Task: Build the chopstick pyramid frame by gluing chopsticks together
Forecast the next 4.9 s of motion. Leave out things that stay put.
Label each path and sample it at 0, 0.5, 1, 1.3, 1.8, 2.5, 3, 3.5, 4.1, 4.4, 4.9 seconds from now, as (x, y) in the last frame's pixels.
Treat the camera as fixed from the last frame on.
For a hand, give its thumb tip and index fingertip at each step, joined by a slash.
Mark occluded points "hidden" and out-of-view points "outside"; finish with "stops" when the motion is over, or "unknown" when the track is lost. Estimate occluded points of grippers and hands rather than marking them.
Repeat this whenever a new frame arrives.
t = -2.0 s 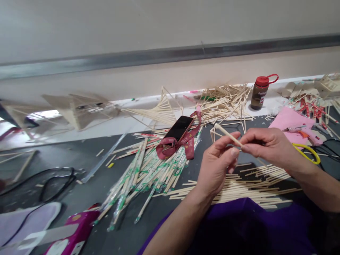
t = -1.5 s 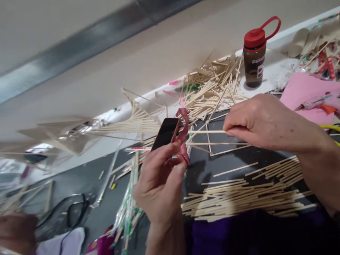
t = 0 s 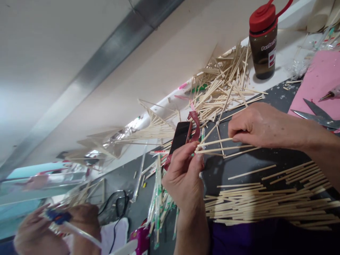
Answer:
right hand: (238, 134)/(236, 143) (237, 134)/(234, 144) (236, 137)/(234, 145) (233, 139)/(234, 147) stops

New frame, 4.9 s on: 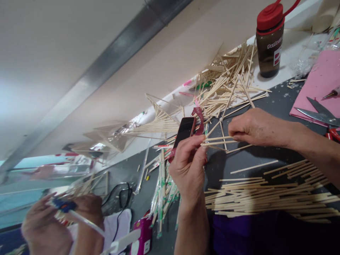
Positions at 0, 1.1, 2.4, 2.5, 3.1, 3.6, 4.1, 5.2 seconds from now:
wooden chopstick: (227, 137) (227, 138) (227, 137) (228, 138) (233, 136) (233, 134) (235, 132) (232, 132)
left hand: (204, 146)/(202, 138) (204, 145)/(202, 140) (203, 146)/(204, 139) (204, 145)/(204, 139) (205, 142)/(203, 136) (209, 138)/(204, 132) (209, 137)/(206, 129) (209, 135)/(205, 127)
right hand: (234, 134)/(238, 142) (234, 133)/(237, 141) (236, 134)/(236, 141) (235, 134)/(236, 141) (242, 126)/(237, 132) (275, 124)/(269, 128) (274, 132)/(270, 134) outside

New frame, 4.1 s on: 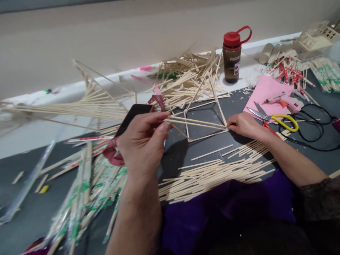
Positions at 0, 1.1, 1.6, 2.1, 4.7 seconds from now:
pink hot glue gun: (279, 101) (279, 101) (279, 101) hidden (247, 130)
right hand: (231, 127)/(228, 129) (275, 103)/(273, 108) (291, 106)/(293, 103) unknown

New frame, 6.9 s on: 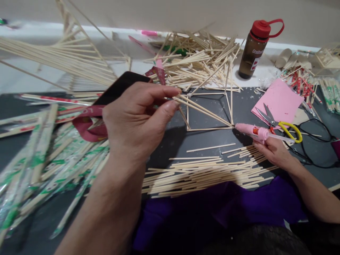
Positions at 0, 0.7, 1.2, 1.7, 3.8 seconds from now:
pink hot glue gun: (256, 132) (256, 133) (256, 133) (256, 132) (293, 103)
right hand: (253, 143)/(252, 144) (253, 142)/(257, 149) (254, 143)/(262, 152) (253, 143)/(263, 152) (252, 117)/(246, 119)

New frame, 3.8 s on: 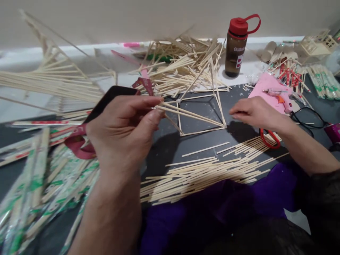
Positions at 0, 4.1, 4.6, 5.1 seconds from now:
right hand: (241, 114)/(237, 116) (216, 120)/(214, 124) stops

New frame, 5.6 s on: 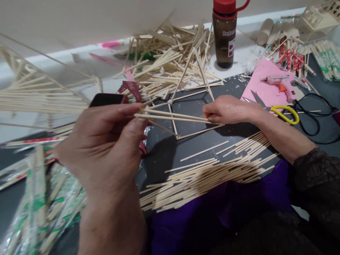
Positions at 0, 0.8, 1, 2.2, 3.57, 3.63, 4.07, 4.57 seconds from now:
pink hot glue gun: (280, 83) (280, 83) (280, 83) (280, 83) (280, 83) (280, 83) (280, 83) (310, 65)
right hand: (212, 118)/(209, 123) (211, 116)/(206, 118) (211, 118)/(207, 120) (214, 113)/(211, 116) (253, 94)/(246, 99) (271, 87)/(264, 92) (290, 93)/(291, 92) (306, 84)/(300, 86)

